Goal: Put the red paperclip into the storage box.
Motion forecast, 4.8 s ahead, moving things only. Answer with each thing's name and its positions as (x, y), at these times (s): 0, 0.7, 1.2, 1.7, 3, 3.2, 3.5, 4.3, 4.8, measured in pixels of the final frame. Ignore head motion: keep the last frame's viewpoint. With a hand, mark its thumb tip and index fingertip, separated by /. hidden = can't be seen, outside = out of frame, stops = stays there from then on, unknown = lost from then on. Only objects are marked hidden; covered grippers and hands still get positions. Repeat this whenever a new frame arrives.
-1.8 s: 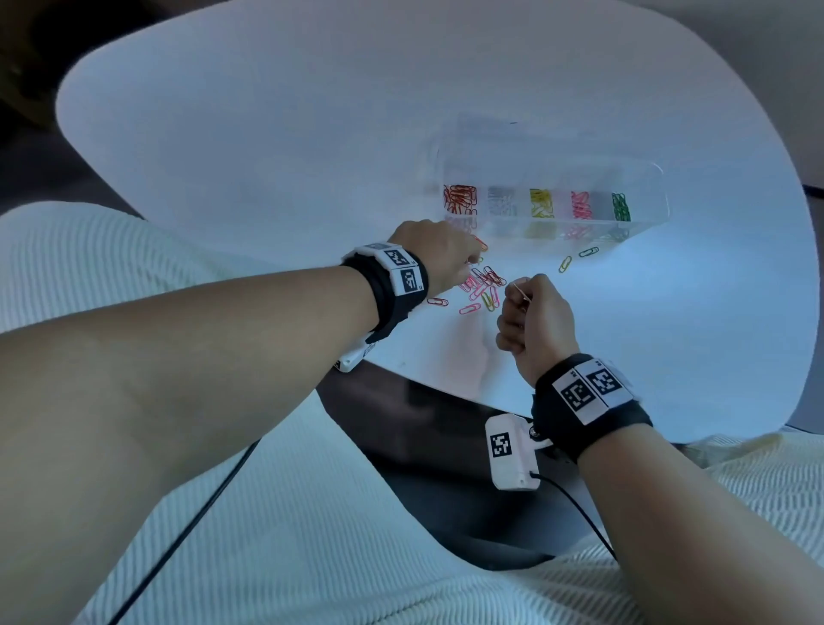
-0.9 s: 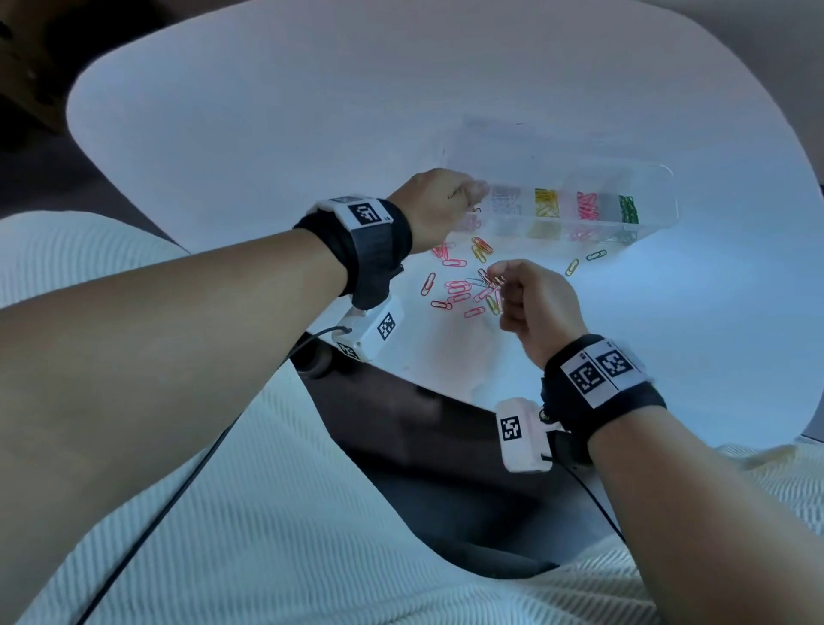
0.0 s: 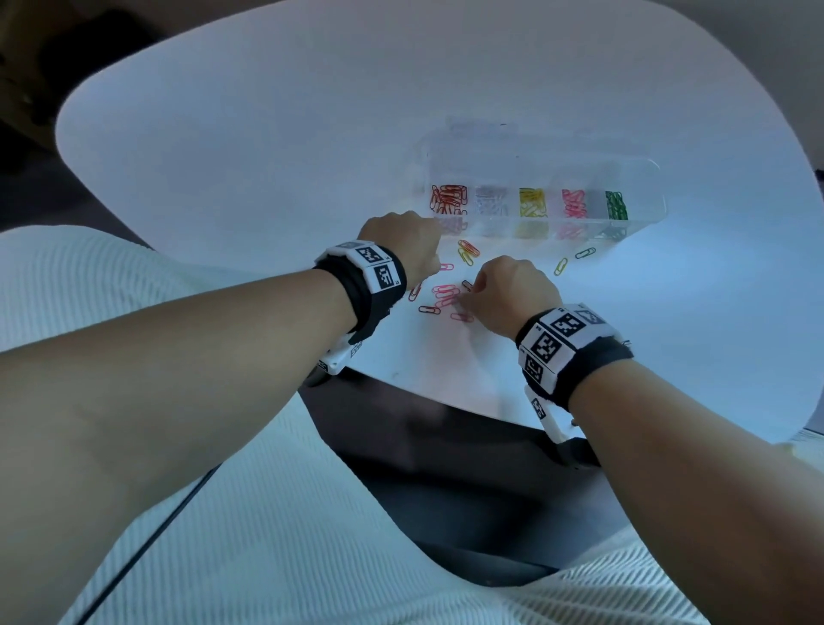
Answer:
bunch of white paperclips: hidden (466, 227) (477, 239) (470, 209) hidden hidden hidden hidden hidden
bunch of pink paperclips: hidden hidden hidden hidden hidden (446, 295) (445, 289) (512, 260) (528, 282)
left hand: (431, 253)/(424, 252) (479, 222)/(466, 237) (497, 229)/(490, 248) (469, 187)/(492, 199) (494, 181)/(522, 176) (444, 253)/(460, 257) (430, 291)/(421, 284) (453, 291)/(452, 292) (430, 239)/(435, 254)
right hand: (464, 296)/(481, 297) (511, 270)/(528, 277) (504, 269)/(517, 277) (523, 238)/(503, 235) (536, 235)/(524, 238) (480, 284)/(473, 281) (455, 291)/(443, 278) (514, 274)/(509, 277) (531, 277)/(515, 266)

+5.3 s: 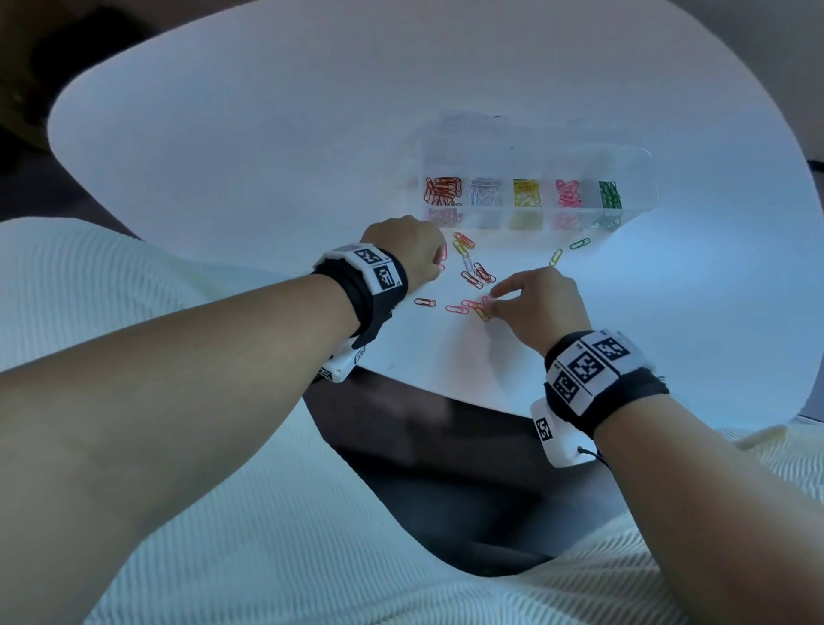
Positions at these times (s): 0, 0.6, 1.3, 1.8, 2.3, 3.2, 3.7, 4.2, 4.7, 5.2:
left hand: (440, 262)/(436, 261) (439, 276)/(427, 275) (518, 249)/(511, 251) (564, 160)/(568, 154) (612, 147)/(609, 171) (450, 295)/(458, 287) (457, 305)/(453, 291) (469, 301)/(471, 298) (469, 294)/(477, 298) (478, 284)/(488, 273)
right hand: (482, 298)/(489, 293) (482, 304)/(496, 308) (579, 251)/(581, 245) (604, 115)/(587, 134) (687, 137)/(660, 142) (548, 262)/(527, 259) (472, 298)/(463, 294) (509, 292)/(498, 280) (513, 293)/(494, 286) (549, 296)/(539, 294)

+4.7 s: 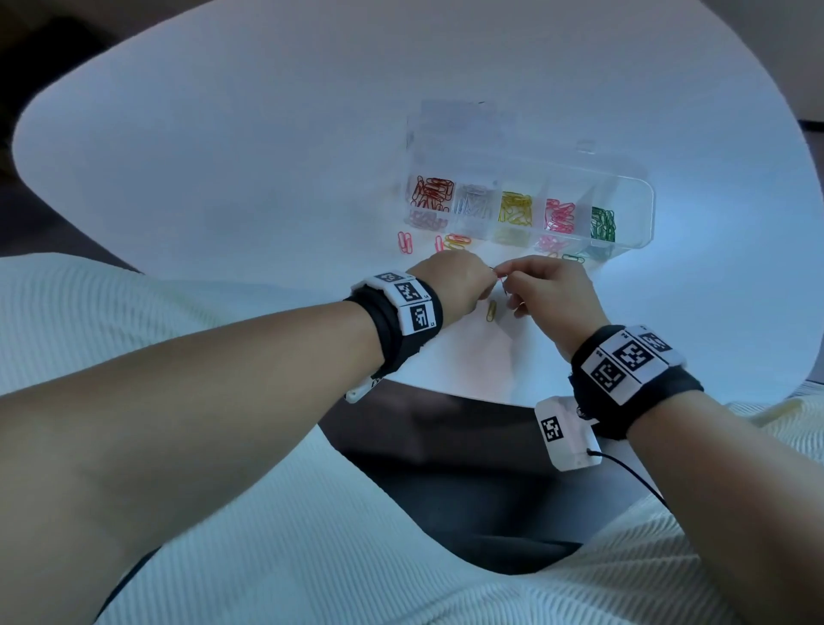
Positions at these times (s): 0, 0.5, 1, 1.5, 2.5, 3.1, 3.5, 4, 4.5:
pink paperclip: (404, 242) (404, 242) (404, 242) (410, 239) hidden (324, 151) stops
left hand: (469, 289)/(477, 292) (477, 278)/(486, 265) (398, 249)/(389, 244) (410, 243)/(401, 235) (412, 243)/(409, 246) (420, 254)/(416, 248) (431, 222)/(426, 240) (438, 245)/(433, 244) (409, 214)/(404, 224)
right hand: (514, 284)/(494, 279) (551, 284)/(540, 283) (500, 282)/(510, 283) (510, 291)/(519, 295) (524, 258)/(547, 262) (466, 242)/(454, 232) (477, 247)/(471, 248) (492, 259)/(490, 261) (479, 235)/(475, 237)

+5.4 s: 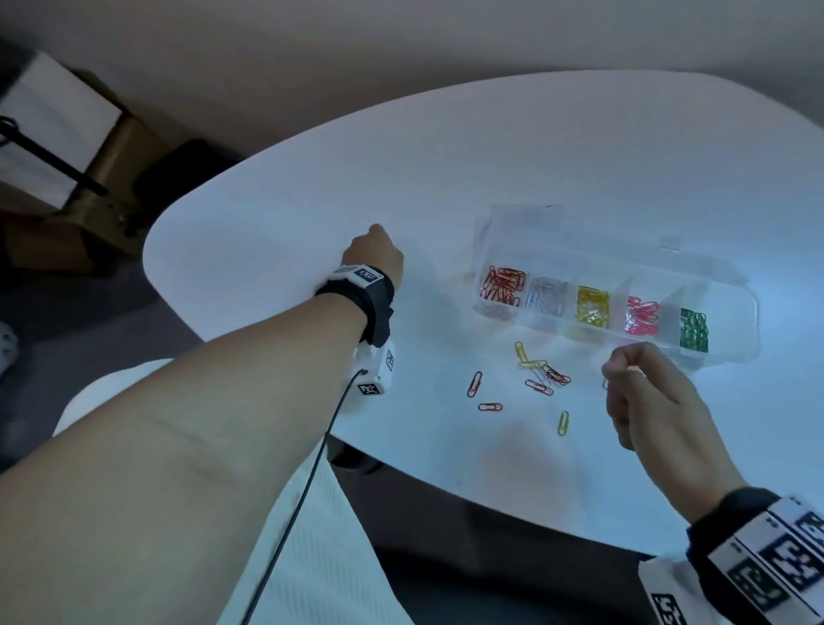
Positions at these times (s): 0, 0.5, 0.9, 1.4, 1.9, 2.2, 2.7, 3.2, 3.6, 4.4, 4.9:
bunch of pink paperclips: (606, 383) (651, 403) hidden hidden hidden hidden hidden hidden hidden hidden hidden
yellow paperclip: (632, 368) (632, 368) (632, 368) (632, 368) (632, 368) (632, 368) hidden hidden hidden hidden (703, 375)
left hand: (393, 246)/(382, 250) (434, 279)/(432, 268) (589, 263)/(594, 301) (630, 310)/(633, 329) (686, 277)/(714, 279) (607, 318)/(635, 316) (574, 426)/(582, 414) (561, 438)/(570, 431) (556, 459)/(559, 449) (512, 355)/(520, 342) (512, 349)/(508, 356)
right hand: (609, 368)/(614, 388) (630, 378)/(663, 381) (725, 331)/(731, 371) (713, 226)/(671, 265) (799, 309)/(770, 304) (704, 374)/(651, 366) (661, 398)/(642, 403) (616, 397)/(612, 414) (541, 357)/(538, 358) (615, 377)/(617, 387) (699, 376)/(733, 378)

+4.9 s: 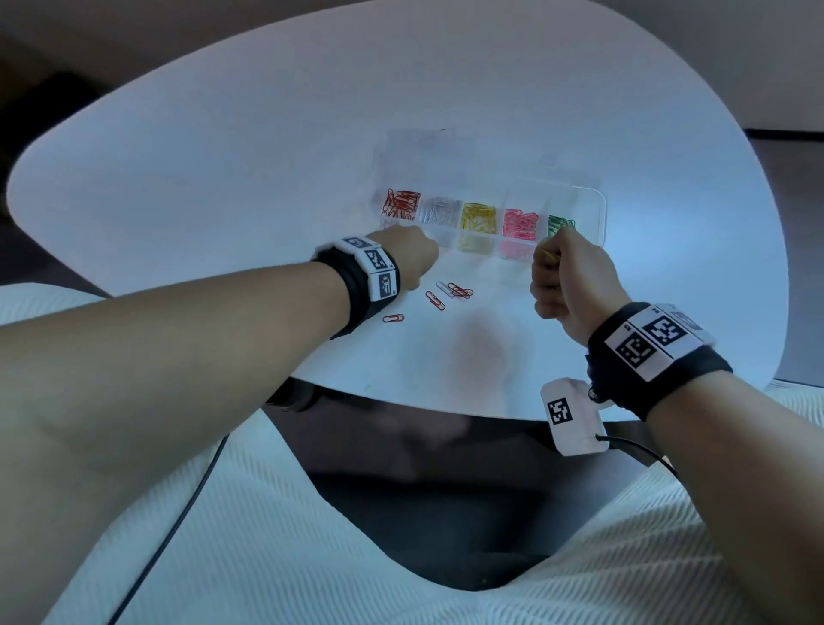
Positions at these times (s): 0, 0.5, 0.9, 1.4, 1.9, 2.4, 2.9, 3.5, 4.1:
green paperclip: (545, 280) (545, 280) (545, 280) (545, 280) (545, 280) (545, 280) (513, 307) hidden hidden
left hand: (410, 264)/(403, 268) (408, 273)/(400, 272) (410, 270)/(394, 275) (460, 183)/(461, 169) (497, 186)/(506, 199) (419, 238)/(437, 243) (392, 297)/(387, 280) (403, 286)/(389, 276) (385, 300)/(392, 290)
right hand: (550, 261)/(572, 257) (528, 272)/(547, 272) (510, 266)/(529, 269) (501, 150)/(498, 163) (566, 163)/(550, 157) (562, 286)/(535, 277) (521, 306)/(518, 307) (526, 230)/(511, 225) (469, 287)/(461, 285)

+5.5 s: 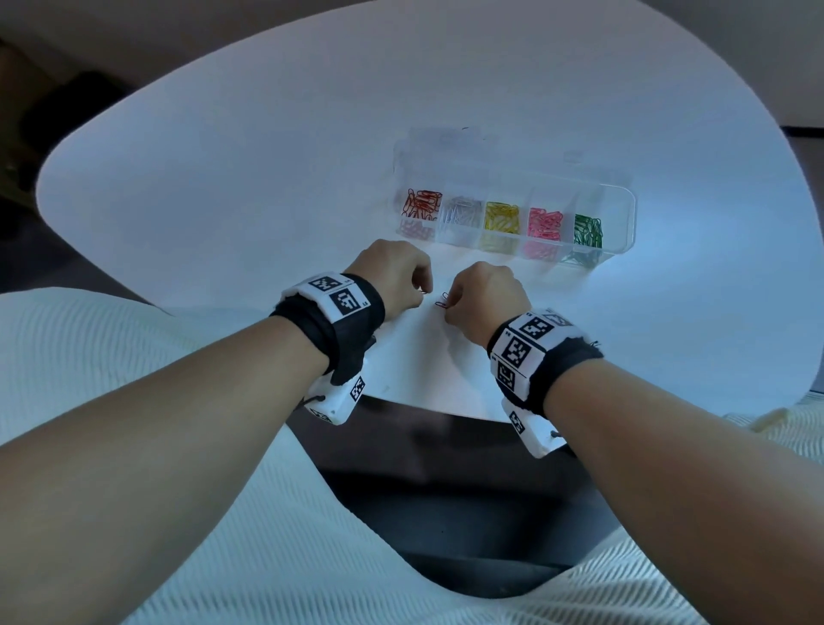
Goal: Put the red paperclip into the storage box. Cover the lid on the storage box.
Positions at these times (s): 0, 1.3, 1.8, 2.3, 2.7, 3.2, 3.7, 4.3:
left hand: (418, 291)/(429, 287) (396, 181)/(411, 165) (384, 192)/(398, 171) (383, 220)/(391, 187) (389, 217)/(389, 190) (402, 173)/(389, 150) (382, 178)/(419, 140) (418, 249)/(418, 238)
right hand: (448, 306)/(451, 305) (460, 285)/(447, 284) (453, 301)/(447, 295) (477, 200)/(461, 190) (464, 205)/(459, 212) (617, 177)/(624, 182) (674, 206)/(630, 154) (583, 263)/(583, 226)

